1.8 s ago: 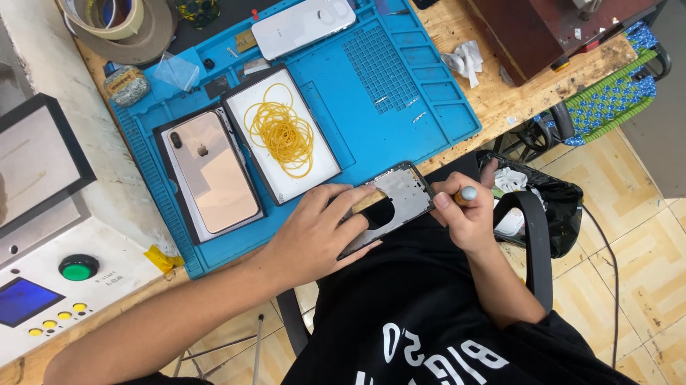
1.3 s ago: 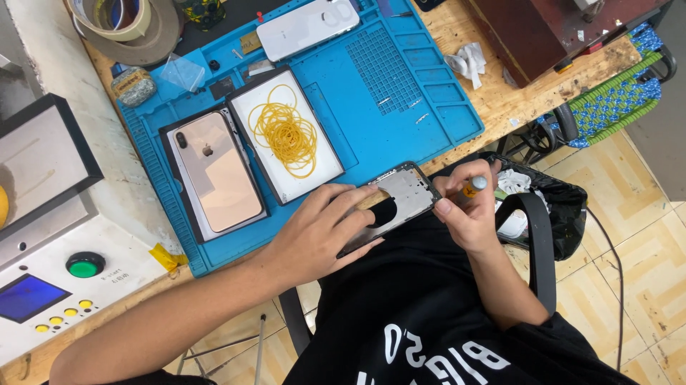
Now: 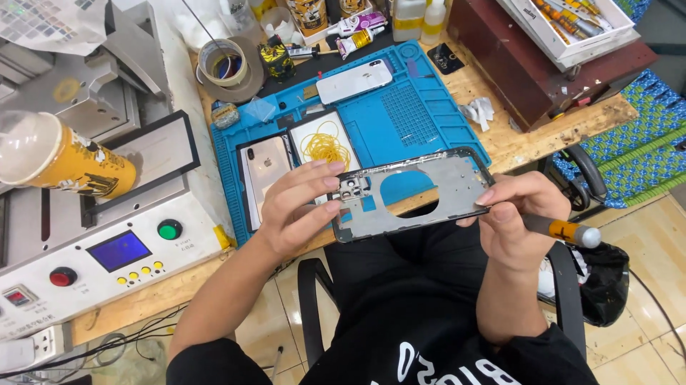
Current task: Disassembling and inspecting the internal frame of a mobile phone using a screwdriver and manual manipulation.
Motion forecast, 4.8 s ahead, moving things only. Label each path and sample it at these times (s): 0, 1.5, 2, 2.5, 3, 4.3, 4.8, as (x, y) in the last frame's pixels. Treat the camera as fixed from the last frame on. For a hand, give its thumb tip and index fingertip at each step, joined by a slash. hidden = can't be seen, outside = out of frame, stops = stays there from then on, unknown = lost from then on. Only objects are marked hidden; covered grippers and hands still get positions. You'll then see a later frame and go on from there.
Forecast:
bare metal phone frame: (412, 195) (426, 201) (424, 204) (420, 204) (413, 180) (436, 136) (418, 155)
silver and orange screwdriver: (539, 225) (533, 256) (508, 258) (505, 257) (517, 228) (526, 184) (513, 196)
left hand: (339, 198)/(334, 199) (347, 187)/(337, 189) (328, 191)/(320, 199) (317, 188)/(315, 202) (341, 174)/(333, 175) (356, 143)/(342, 101) (394, 200)/(383, 131)
right hand: (499, 207)/(486, 195) (494, 243)/(494, 232) (470, 237)/(471, 231) (467, 235)/(469, 231) (481, 213)/(482, 202) (497, 147)/(489, 140) (476, 162)/(470, 158)

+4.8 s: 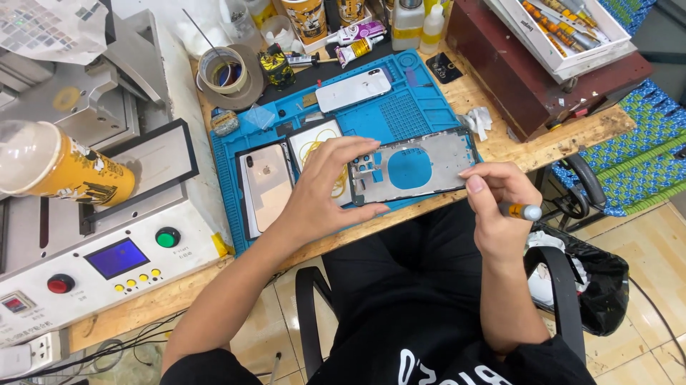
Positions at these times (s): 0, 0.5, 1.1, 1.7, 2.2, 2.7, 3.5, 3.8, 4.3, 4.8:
bare metal phone frame: (414, 167) (420, 190) (402, 213) (403, 212) (403, 209) (396, 212) (398, 209) (397, 210) (398, 211) (403, 207)
silver and orange screwdriver: (508, 209) (509, 231) (597, 186) (478, 135) (402, 104) (373, 120) (376, 110) stops
tiny metal bracket: (404, 146) (404, 146) (404, 146) (404, 146) (404, 146) hidden hidden hidden (398, 138) (422, 122)
left hand: (390, 212)/(379, 144) (396, 229)/(405, 172) (394, 248)/(393, 208) (393, 242)/(395, 204) (395, 244)/(392, 206) (390, 244)/(385, 210) (387, 244)/(386, 212) (387, 244)/(386, 212) (386, 245)/(387, 213) (392, 241)/(388, 206)
right hand: (472, 174)/(465, 169) (475, 198)/(471, 195) (569, 167)/(562, 160) (571, 38)/(583, 56) (404, 104)/(394, 96) (372, 120)/(364, 114) (402, 145)/(403, 140) (399, 146)/(399, 143) (401, 137)/(403, 138) (426, 123)/(419, 111)

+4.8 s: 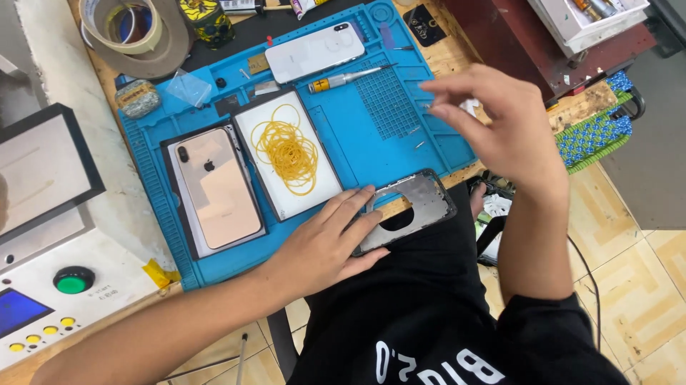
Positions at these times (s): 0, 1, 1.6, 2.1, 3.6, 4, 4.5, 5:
tiny metal bracket: (427, 106) (420, 193) (455, 149) (476, 161) (430, 184) (419, 180) (399, 185) (396, 188)
left hand: (386, 251)/(380, 212) (395, 243)/(391, 199) (392, 246)/(387, 204) (386, 238)/(389, 210) (387, 247)/(372, 223) (392, 241)/(373, 219) stops
right hand: (432, 108)/(424, 91) (420, 200)/(435, 183) (466, 155)/(461, 148) (484, 174)/(481, 156) (458, 180)/(451, 177) (431, 179)/(425, 177) (408, 186)/(402, 179) (406, 187)/(409, 189)

